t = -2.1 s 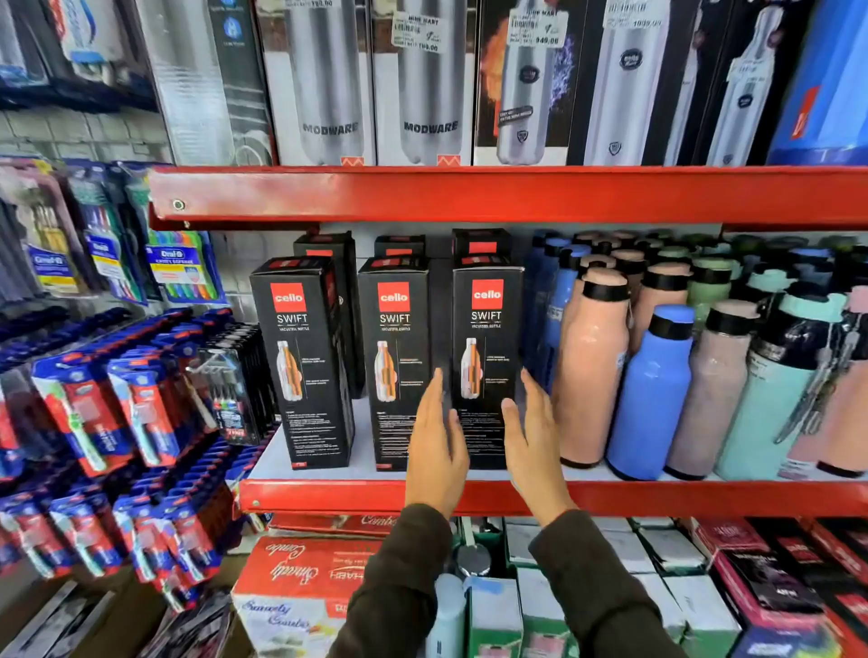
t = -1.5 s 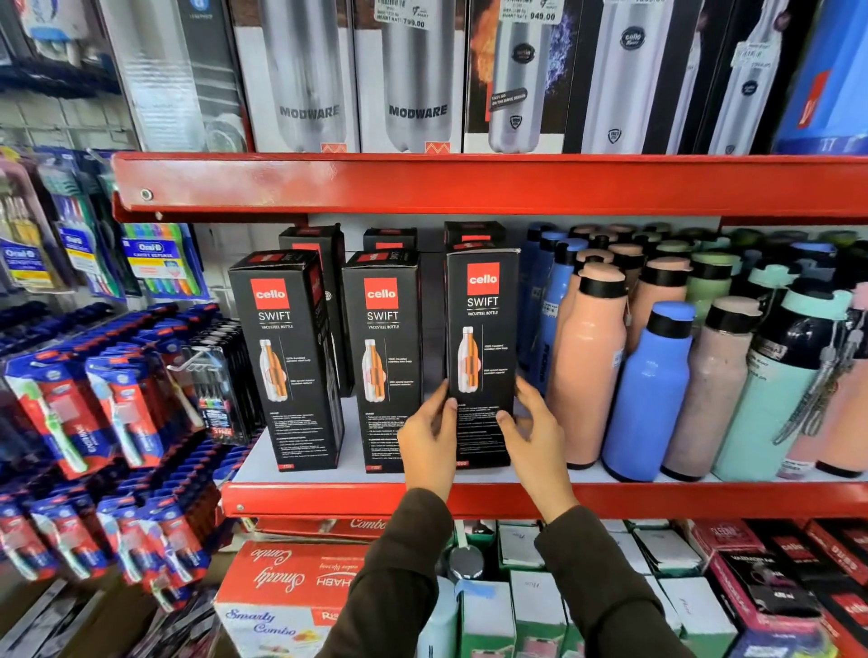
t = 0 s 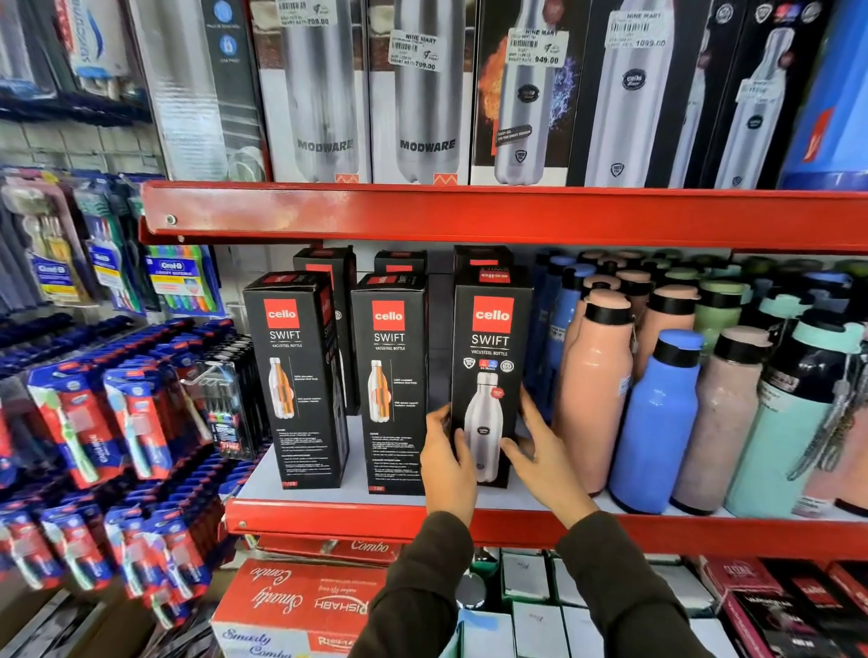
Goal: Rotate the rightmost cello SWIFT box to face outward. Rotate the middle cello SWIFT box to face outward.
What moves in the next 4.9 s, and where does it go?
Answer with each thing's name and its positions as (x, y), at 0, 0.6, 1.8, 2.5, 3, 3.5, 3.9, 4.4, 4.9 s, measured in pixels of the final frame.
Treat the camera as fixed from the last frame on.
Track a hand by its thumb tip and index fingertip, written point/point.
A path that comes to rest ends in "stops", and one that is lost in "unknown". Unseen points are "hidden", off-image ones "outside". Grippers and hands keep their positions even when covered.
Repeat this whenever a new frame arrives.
left hand: (457, 430)/(455, 407) (459, 435)/(452, 412) (366, 438)/(361, 414) (335, 431)/(360, 421) (350, 428)/(345, 402) (356, 439)/(351, 417) (358, 450)/(353, 422) (346, 451)/(342, 424) (263, 432)/(245, 403)
right hand: (501, 442)/(515, 382) (508, 448)/(518, 391) (411, 454)/(425, 415) (357, 456)/(415, 406) (371, 456)/(419, 392) (403, 445)/(420, 396) (406, 451)/(421, 403) (407, 452)/(414, 440) (327, 444)/(340, 408)

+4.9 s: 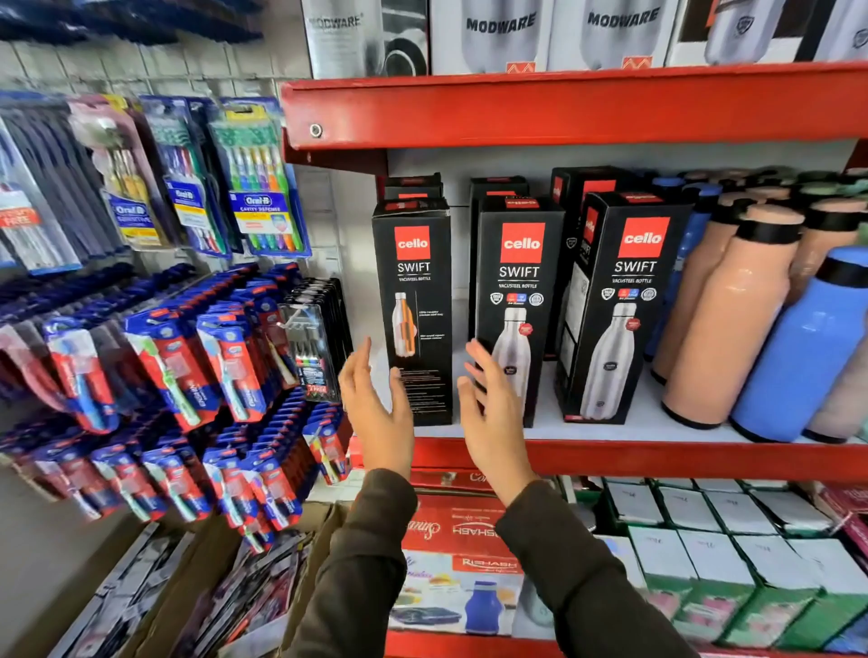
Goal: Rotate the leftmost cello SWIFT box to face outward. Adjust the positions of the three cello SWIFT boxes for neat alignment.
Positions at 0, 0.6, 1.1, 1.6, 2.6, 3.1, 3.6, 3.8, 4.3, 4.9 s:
black cello SWIFT bottle box: (418, 313) (416, 313) (406, 307) (389, 310) (407, 313) (407, 322) stops
left hand: (393, 370)/(371, 341) (390, 372)/(383, 348) (355, 362)/(378, 347) (372, 368)/(368, 348) (383, 377)/(380, 353) (377, 390)/(378, 370) (380, 412)/(373, 389) (435, 405)/(446, 377) (482, 372)/(473, 356) (482, 390)/(470, 373)
right hand: (462, 380)/(468, 344) (422, 397)/(445, 352) (395, 390)/(436, 337) (418, 381)/(432, 333) (435, 376)/(443, 344) (440, 392)/(443, 359) (495, 393)/(493, 361) (528, 382)/(541, 349) (533, 374)/(539, 354) (538, 389)/(540, 364)

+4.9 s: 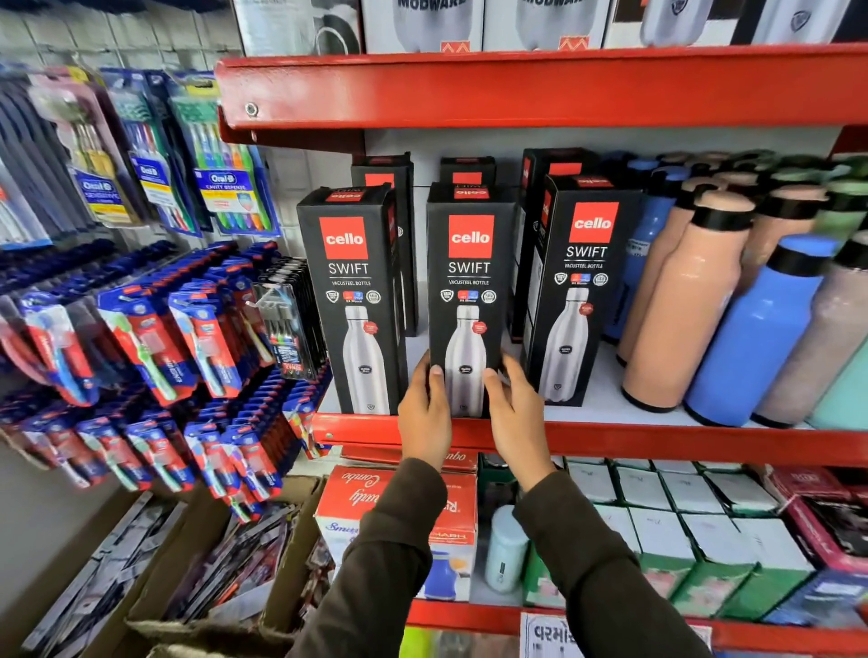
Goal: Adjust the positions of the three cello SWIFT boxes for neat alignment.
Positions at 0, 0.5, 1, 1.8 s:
left hand: (435, 371)/(428, 354) (441, 382)/(419, 354) (549, 358)/(523, 328) (537, 366)/(528, 349)
right hand: (490, 371)/(495, 347) (508, 380)/(510, 355) (600, 356)/(613, 332) (596, 371)/(595, 352)

